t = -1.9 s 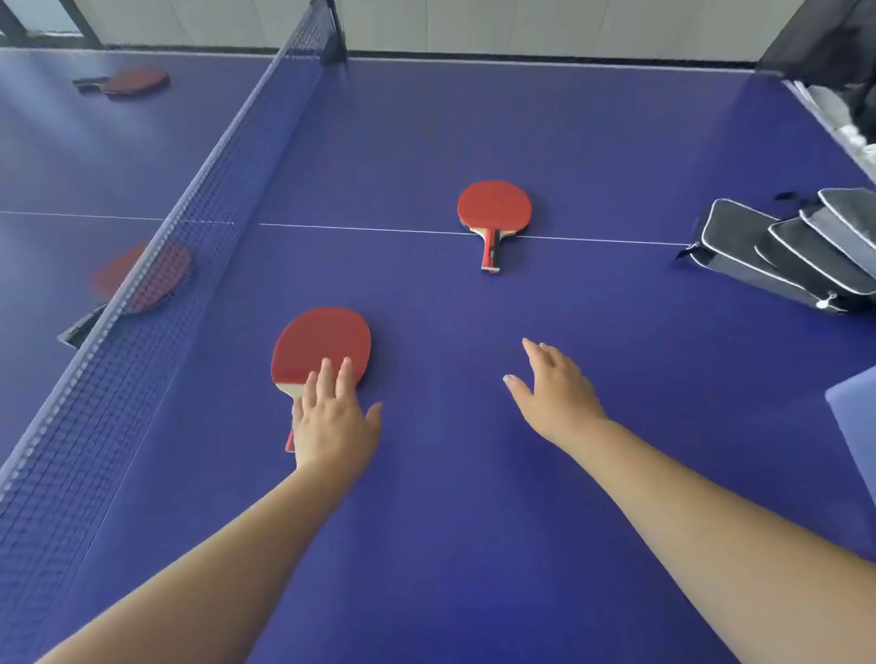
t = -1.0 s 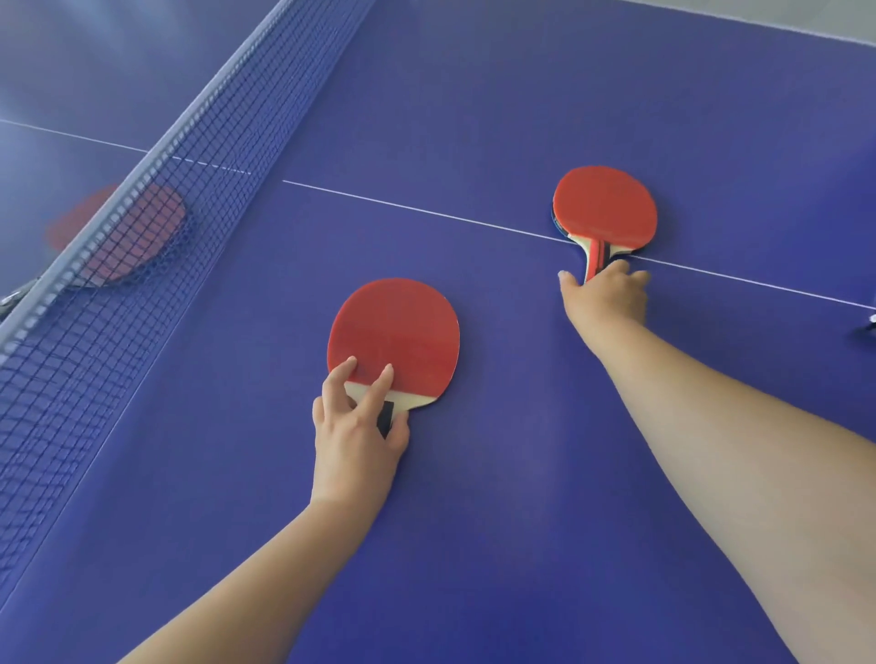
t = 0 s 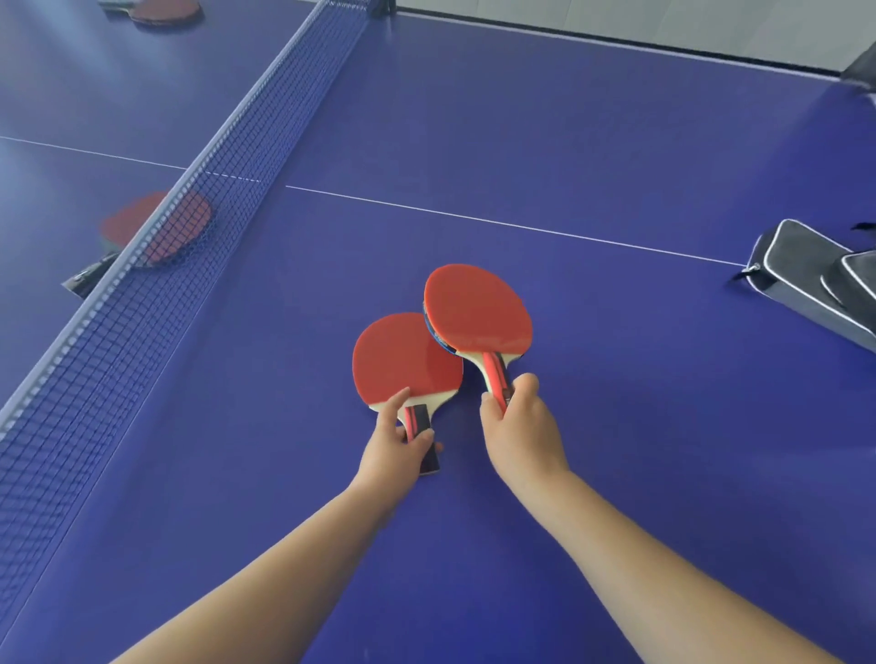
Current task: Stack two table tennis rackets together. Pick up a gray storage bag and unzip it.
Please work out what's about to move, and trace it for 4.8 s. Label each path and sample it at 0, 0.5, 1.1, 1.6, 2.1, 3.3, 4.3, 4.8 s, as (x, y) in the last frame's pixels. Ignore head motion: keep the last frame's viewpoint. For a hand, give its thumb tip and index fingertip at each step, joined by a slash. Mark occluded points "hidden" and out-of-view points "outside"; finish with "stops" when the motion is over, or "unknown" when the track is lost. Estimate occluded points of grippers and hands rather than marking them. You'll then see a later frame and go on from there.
red table tennis racket: (409, 372) (421, 412) (411, 413) (366, 392) (352, 390) (361, 400) stops
red table tennis racket: (480, 322) (424, 401) (409, 402) (366, 380) (353, 378) (328, 365) stops
left hand: (428, 430)/(408, 385) (437, 492)/(378, 440) (441, 494)/(373, 428) (355, 487)/(310, 406) (337, 489)/(314, 411) (653, 519)/(620, 442) outside outside
right hand: (489, 390)/(507, 397) (434, 478)/(456, 479) (475, 438)/(485, 422) (405, 399)/(414, 370) (389, 396)/(406, 368) (787, 546)/(797, 490) outside outside

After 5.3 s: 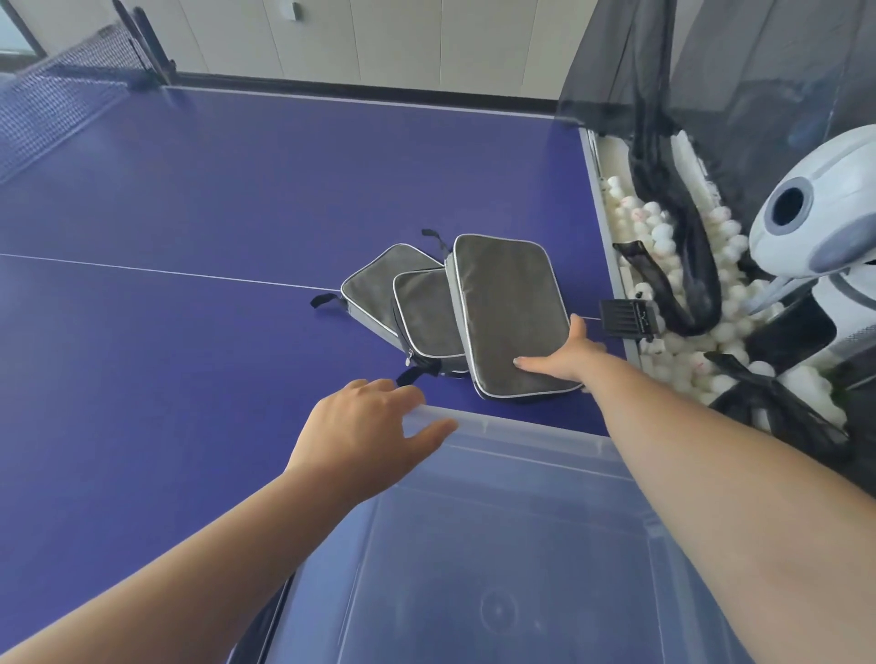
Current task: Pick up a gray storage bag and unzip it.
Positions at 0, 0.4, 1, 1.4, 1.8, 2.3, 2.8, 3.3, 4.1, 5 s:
gray zippered storage bag: (512, 315) (491, 302) (387, 244) (108, 366) outside outside outside outside outside outside
left hand: (448, 417)/(417, 409) (448, 416)/(420, 407) (261, 354)/(246, 303) outside outside outside outside outside outside outside
right hand: (512, 365)/(576, 316) (529, 321)/(549, 283) (439, 283)/(469, 236) (106, 436)/(147, 373) outside/(4, 459) outside outside outside outside outside

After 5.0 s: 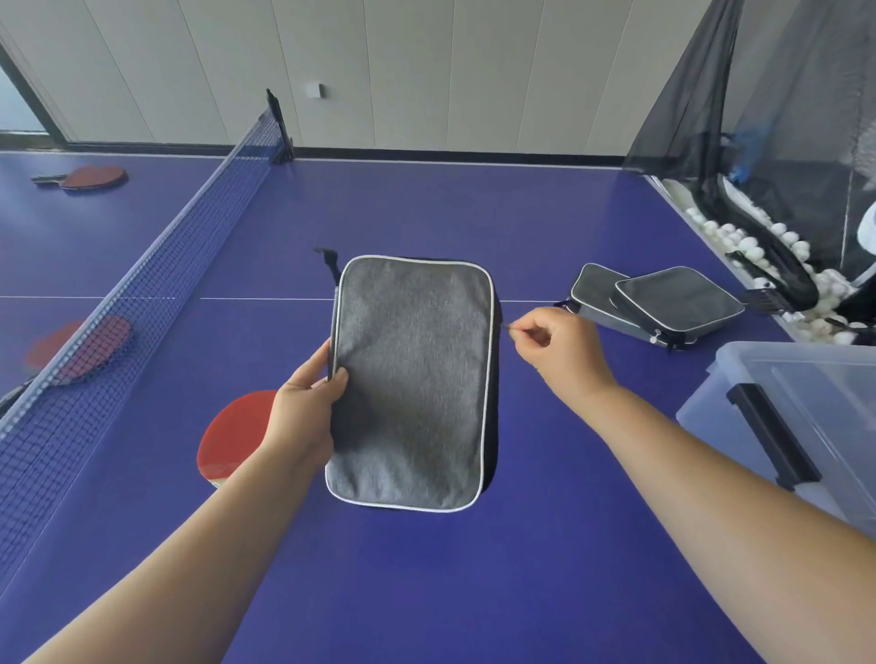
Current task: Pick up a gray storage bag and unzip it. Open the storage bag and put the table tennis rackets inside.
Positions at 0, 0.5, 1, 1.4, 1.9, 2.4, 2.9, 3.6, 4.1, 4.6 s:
gray zippered storage bag: (413, 383) (392, 359) (393, 333) (400, 324) (474, 421) (524, 461) (525, 456) (462, 477) (451, 473) (427, 478)
left hand: (347, 375)/(345, 338) (332, 380)/(316, 342) (353, 373)/(330, 342) (359, 366)/(336, 332) (417, 418)/(410, 385) (476, 470)/(475, 437) (535, 446)/(501, 409) (361, 488)/(346, 448) (356, 494)/(334, 457) (394, 527)/(377, 482)
right hand: (520, 336)/(514, 338) (519, 389)/(517, 393) (468, 428)/(469, 435) (438, 420)/(437, 424) (534, 413)/(550, 393) (561, 469)/(575, 449) (566, 416)/(561, 412) (562, 500)/(569, 475) (552, 499)/(555, 476) (508, 521)/(517, 477)

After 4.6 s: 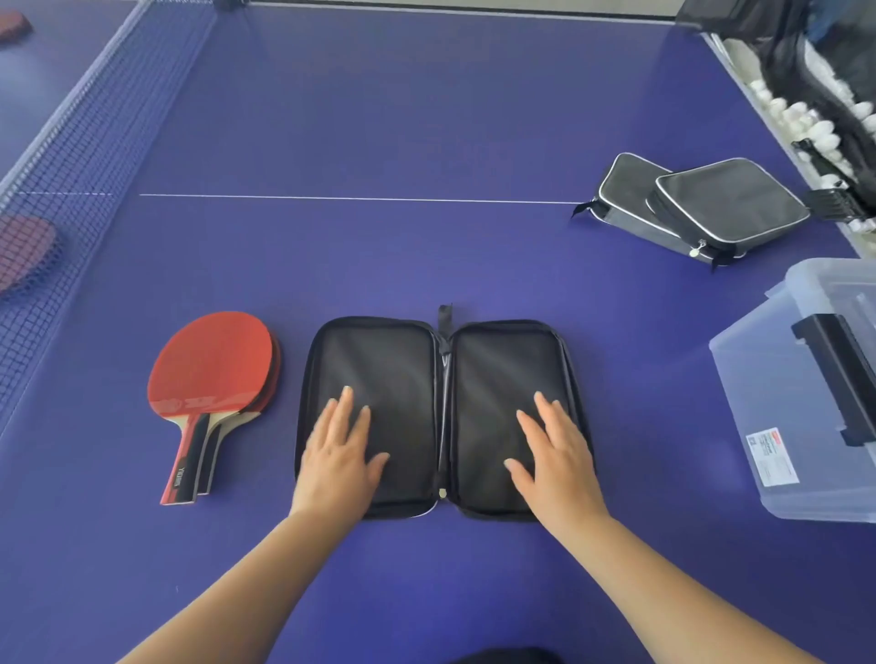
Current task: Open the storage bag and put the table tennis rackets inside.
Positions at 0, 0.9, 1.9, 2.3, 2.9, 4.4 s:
red table tennis racket: (223, 383) (223, 383) (263, 356) (419, 374) (481, 397) (480, 397)
red table tennis racket: (209, 375) (209, 375) (245, 343) (406, 359) (474, 384) (475, 384)
left hand: (382, 466)/(361, 418) (210, 448)/(164, 437) (237, 435)/(218, 450) (388, 445)/(370, 452) (481, 461)/(462, 459) (490, 485)/(470, 444)
right hand: (509, 461)/(522, 414) (418, 467)/(445, 402) (380, 453)/(413, 399) (458, 377)/(459, 369) (523, 396)/(517, 392) (516, 421)/(531, 371)

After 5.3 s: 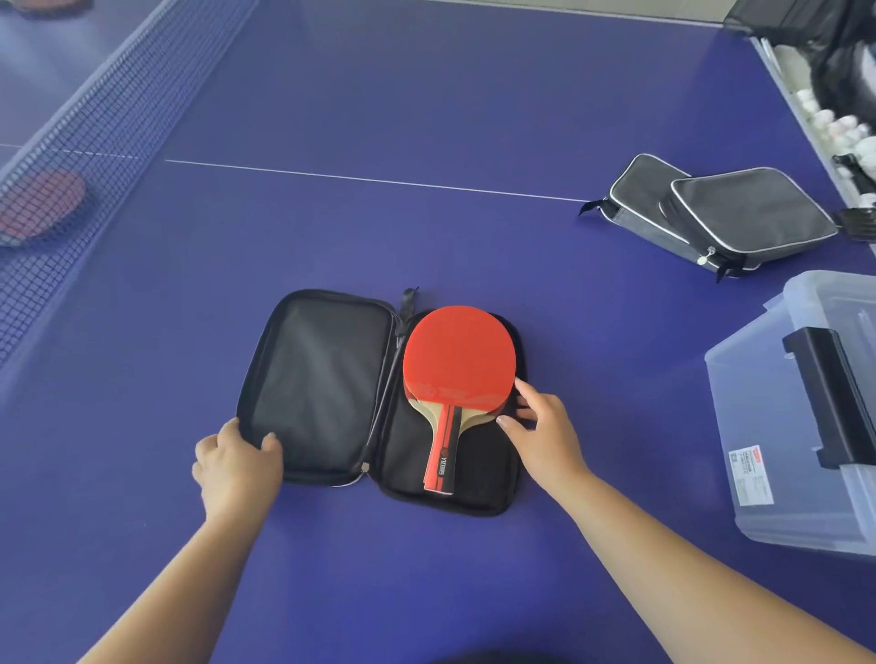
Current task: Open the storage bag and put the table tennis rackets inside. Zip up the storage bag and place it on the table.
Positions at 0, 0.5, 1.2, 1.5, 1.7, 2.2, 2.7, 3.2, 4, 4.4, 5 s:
gray zippered storage bag: (383, 398) (385, 400) (433, 383) (461, 398) (456, 400) (454, 423) (362, 371) (376, 379) (355, 390) (343, 383) (349, 360)
left hand: (266, 438)/(238, 423) (245, 449)/(229, 430) (472, 460)/(458, 402) (394, 399)/(380, 369) (404, 386)/(387, 360) (423, 430)/(418, 366) (376, 396)/(314, 369) (401, 401)/(331, 393) (343, 395)/(306, 423) (330, 388)/(259, 396) (322, 362)/(290, 340)
right hand: (500, 414)/(514, 373) (497, 409)/(509, 374) (450, 343)/(461, 376) (520, 390)/(524, 401) (519, 389)/(520, 400) (507, 386)/(503, 369) (486, 419)/(502, 403) (457, 453)/(476, 455) (425, 487)/(421, 496) (429, 475)/(429, 489) (465, 430)/(462, 440)

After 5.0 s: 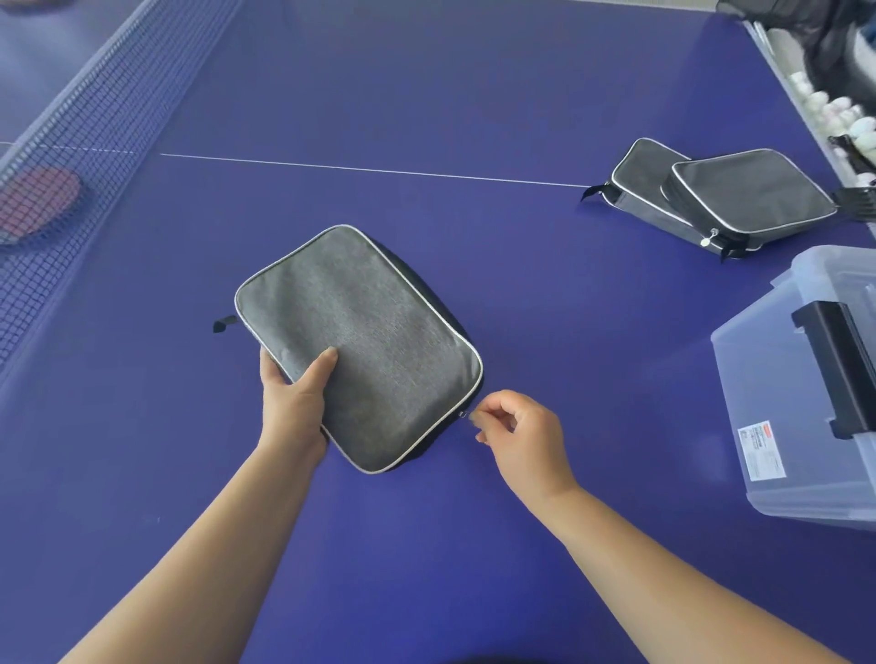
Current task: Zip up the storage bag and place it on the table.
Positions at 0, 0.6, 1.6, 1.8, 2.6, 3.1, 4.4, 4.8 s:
gray zippered storage bag: (360, 348) (399, 323) (411, 362) (412, 363) (432, 391) (439, 394) (369, 326) (312, 238)
left hand: (334, 350)/(300, 329) (371, 325)/(345, 274) (389, 356)/(384, 262) (388, 360)/(388, 265) (413, 379)/(450, 281) (421, 381)/(464, 290) (310, 356)/(268, 306) (260, 266)/(225, 230)
right hand: (480, 414)/(477, 424) (521, 365)/(516, 371) (558, 294)/(553, 304) (559, 286)/(552, 296) (496, 253)/(496, 263) (493, 274)/(495, 263) (443, 350)/(467, 317) (371, 285)/(400, 234)

